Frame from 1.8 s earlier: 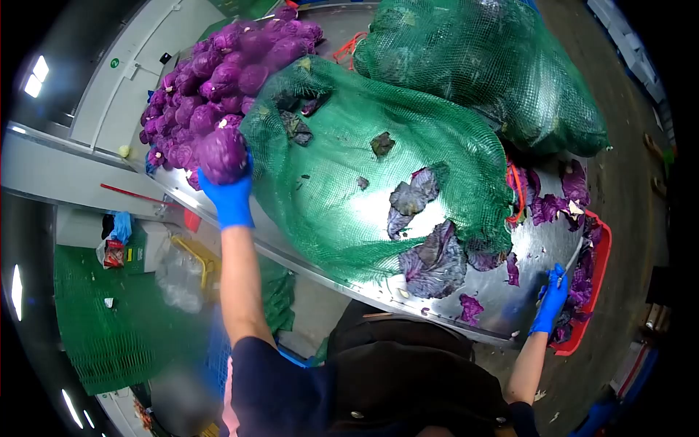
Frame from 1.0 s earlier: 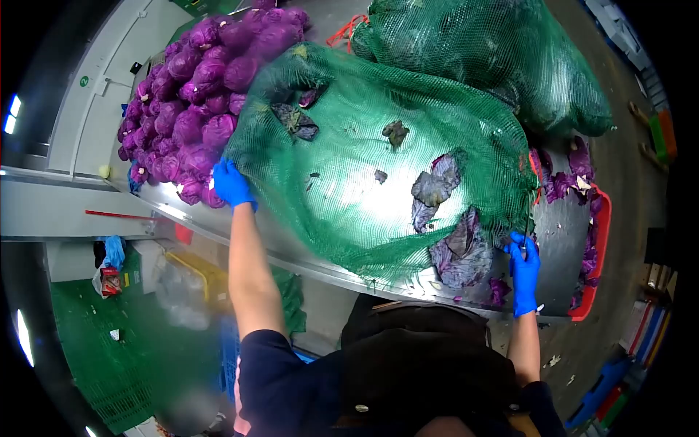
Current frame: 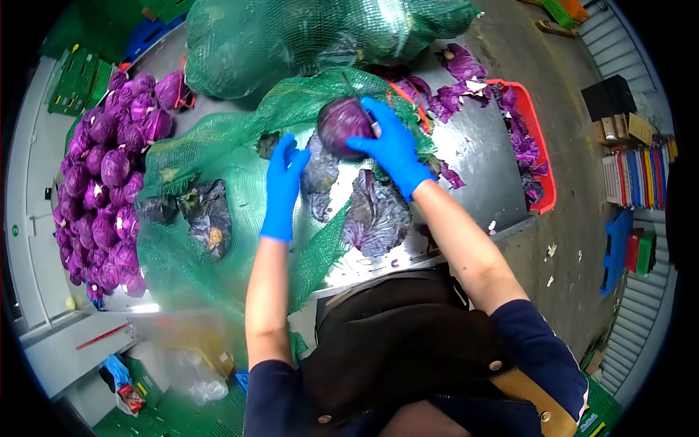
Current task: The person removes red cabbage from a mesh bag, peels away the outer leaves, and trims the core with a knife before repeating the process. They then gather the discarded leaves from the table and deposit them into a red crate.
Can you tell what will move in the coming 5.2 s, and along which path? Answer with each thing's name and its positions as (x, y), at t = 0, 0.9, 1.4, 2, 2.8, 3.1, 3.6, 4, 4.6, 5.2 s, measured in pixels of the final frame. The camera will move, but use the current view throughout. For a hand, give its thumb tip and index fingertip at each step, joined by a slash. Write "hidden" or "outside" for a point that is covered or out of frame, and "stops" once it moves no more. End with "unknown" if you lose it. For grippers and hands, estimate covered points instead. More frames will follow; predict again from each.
red cabbage: (345, 127) (459, 199) (461, 195) (459, 199) (486, 191) (496, 198) (491, 188) (488, 186) (484, 189) (483, 180)
knife: (355, 93) (490, 199) (475, 205) (475, 202) hidden hidden (506, 174) (495, 166) hidden hidden
left hand: (303, 152)/(291, 137) (466, 212)/(435, 173) (465, 200)/(437, 167) (461, 183)/(440, 167) (493, 204)/(475, 162) (496, 217)/(493, 171) (494, 208)/(483, 161) (493, 207)/(485, 159) (482, 200)/(477, 157) (491, 196)/(473, 155)
right hand: (352, 144)/(365, 104) (481, 208)/(482, 192) (477, 217)/(477, 216) (479, 205)/(477, 205) (511, 189)/(515, 168) (500, 168)/(494, 169) (501, 194)/(500, 169) (498, 182)/(490, 164) (495, 180)/(493, 156) (491, 177)/(486, 162)

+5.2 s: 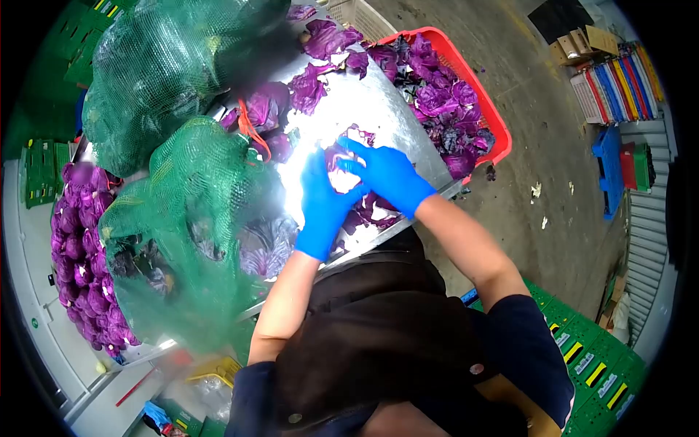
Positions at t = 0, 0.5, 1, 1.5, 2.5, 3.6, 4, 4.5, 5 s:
red cabbage: (344, 172) (349, 183) (348, 168) (340, 164) (345, 187) (307, 208) (317, 180) (324, 169) (327, 169)
knife: hidden (358, 119) (369, 128) (339, 148) (328, 166) (393, 87) (345, 164) (335, 159) (325, 153)
left hand: (364, 185)/(325, 147) (349, 203)/(335, 148) (356, 189)/(318, 139) (367, 167)/(316, 131) (360, 211)/(323, 151) (285, 212)/(289, 192) (323, 196)/(298, 178) (343, 181)/(295, 151) (354, 175)/(306, 142)
right hand: (345, 169)/(346, 148) (367, 148)/(379, 126) (372, 136)/(381, 139) (357, 159)/(369, 140) (351, 183)/(353, 130) (400, 115)/(415, 103) (337, 184)/(338, 154) (357, 160)/(368, 133) (344, 170)/(348, 150)

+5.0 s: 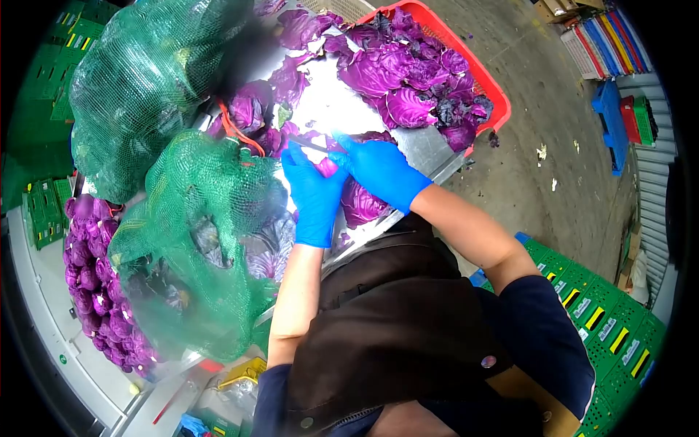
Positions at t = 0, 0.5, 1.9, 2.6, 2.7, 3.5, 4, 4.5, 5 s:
red cabbage: (318, 162) (320, 174) (328, 174) (323, 185) (316, 205) (295, 192) (314, 191) (311, 188) (302, 209)
knife: (313, 146) (341, 97) (300, 172) (311, 134) (320, 135) (318, 91) (298, 132) (384, 69) (327, 163)
left hand: (348, 163)/(293, 138) (345, 190)/(288, 164) (343, 181)/(300, 146) (340, 200)/(293, 177) (325, 211)/(280, 189) (269, 190)/(275, 174) (281, 182)/(291, 167) (280, 181)/(293, 168) (286, 234)/(261, 181)
right hand: (336, 160)/(337, 139) (350, 120)/(361, 115) (339, 184)/(329, 166) (335, 152)/(338, 145) (337, 152)/(339, 144) (330, 164)/(327, 153) (327, 181)/(317, 153) (364, 126)/(369, 107) (320, 192)/(312, 162)

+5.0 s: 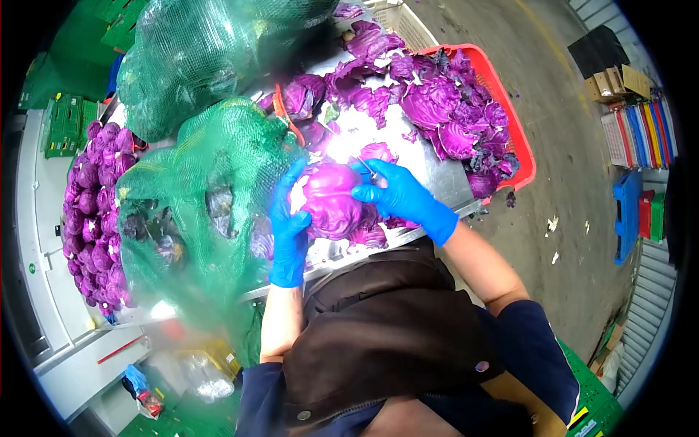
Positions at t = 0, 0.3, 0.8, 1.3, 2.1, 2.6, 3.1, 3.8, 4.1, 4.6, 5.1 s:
red cabbage: (331, 200) (338, 254) (280, 248) (135, 258) hidden hidden hidden hidden hidden hidden hidden
red cabbage: (165, 243) (165, 243) (165, 243) (165, 243) (165, 243) (162, 243) (233, 217) (348, 175) (347, 173) (360, 184) (361, 174)
knife: (366, 167) (313, 210) (365, 150) (312, 163) (216, 193) (212, 244) (281, 204) (374, 185) (368, 186) (389, 164) (412, 140)
bunch of loose cabbage leaves: (375, 224) (365, 221) (353, 218) (431, 119) hidden hidden hidden hidden hidden hidden hidden
left hand: (314, 216)/(301, 163) (327, 259)/(332, 212) (255, 236)/(280, 213) (138, 261)/(132, 245) (126, 223)/(125, 211) (163, 256)/(148, 242) (198, 272)/(192, 180) (355, 190)/(337, 145) (353, 191)/(339, 149) (365, 195)/(337, 152) (346, 199)/(333, 158)
right hand: (352, 190)/(352, 163) (347, 242)/(335, 221) (352, 185)/(351, 181) (413, 108)/(408, 107) (207, 194)/(206, 188) (204, 257)/(205, 251) (273, 224)/(271, 215) (370, 197)/(375, 195) (363, 193)/(366, 191) (385, 205)/(388, 170) (401, 153)/(416, 135)

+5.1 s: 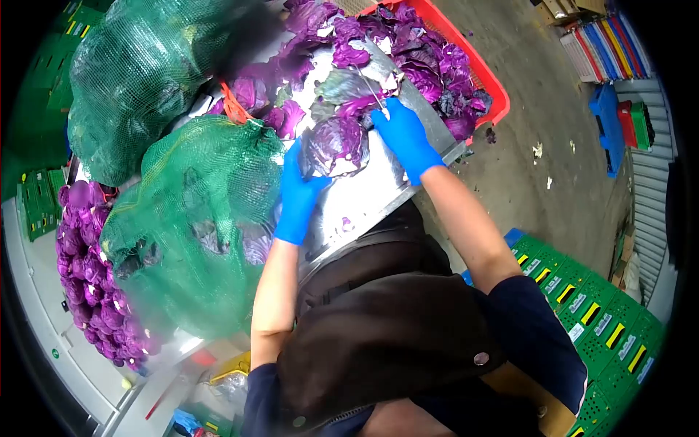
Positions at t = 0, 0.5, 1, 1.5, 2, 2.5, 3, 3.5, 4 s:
red cabbage: (334, 147) (331, 137) (351, 129) (348, 136) (352, 152) (349, 138) (355, 128) (367, 127) (354, 152)
knife: (377, 98) (338, 96) (392, 97) (343, 123) (342, 112) (342, 103) (353, 121) hidden hidden
left hand: (326, 178)/(301, 139) (346, 146)/(299, 119) (362, 151)/(333, 109) (364, 151)/(340, 110) (363, 183)/(331, 127) (372, 152)/(316, 120) (374, 144)/(345, 101) (376, 146)/(337, 102) (370, 172)/(321, 127)
right hand: (369, 114)/(379, 93) (347, 144)/(353, 119) (384, 110)/(382, 109) (365, 137)/(367, 101) (363, 107)/(372, 106) (358, 129)/(364, 113) (376, 136)/(383, 98) (380, 94)/(384, 107) (375, 137)/(405, 103)

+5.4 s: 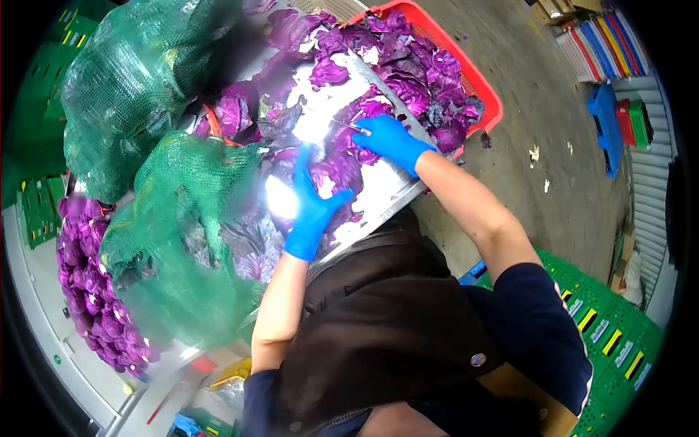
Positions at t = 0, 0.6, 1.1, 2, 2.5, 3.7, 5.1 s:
red cabbage: (333, 177) (329, 157) (331, 165) (332, 169) (322, 179) (282, 201) (258, 175)
knife: (349, 126) (325, 159) (339, 128) (341, 167) (325, 138) (262, 178) (302, 106)
bunch of loose cabbage leaves: hidden hidden hidden hidden hidden (352, 178) (339, 136)
left hand: (352, 187)/(305, 143) (356, 168)/(316, 141) (351, 185)/(309, 148) (354, 190)/(317, 144) (345, 191)/(296, 161) (251, 190)/(258, 170) (226, 180)/(260, 153)
right hand: (352, 141)/(358, 134) (351, 167)/(344, 128) (343, 143)/(342, 130) (341, 185)/(337, 173) (324, 150)/(322, 138) (307, 177)/(283, 164) (336, 138)/(324, 97)

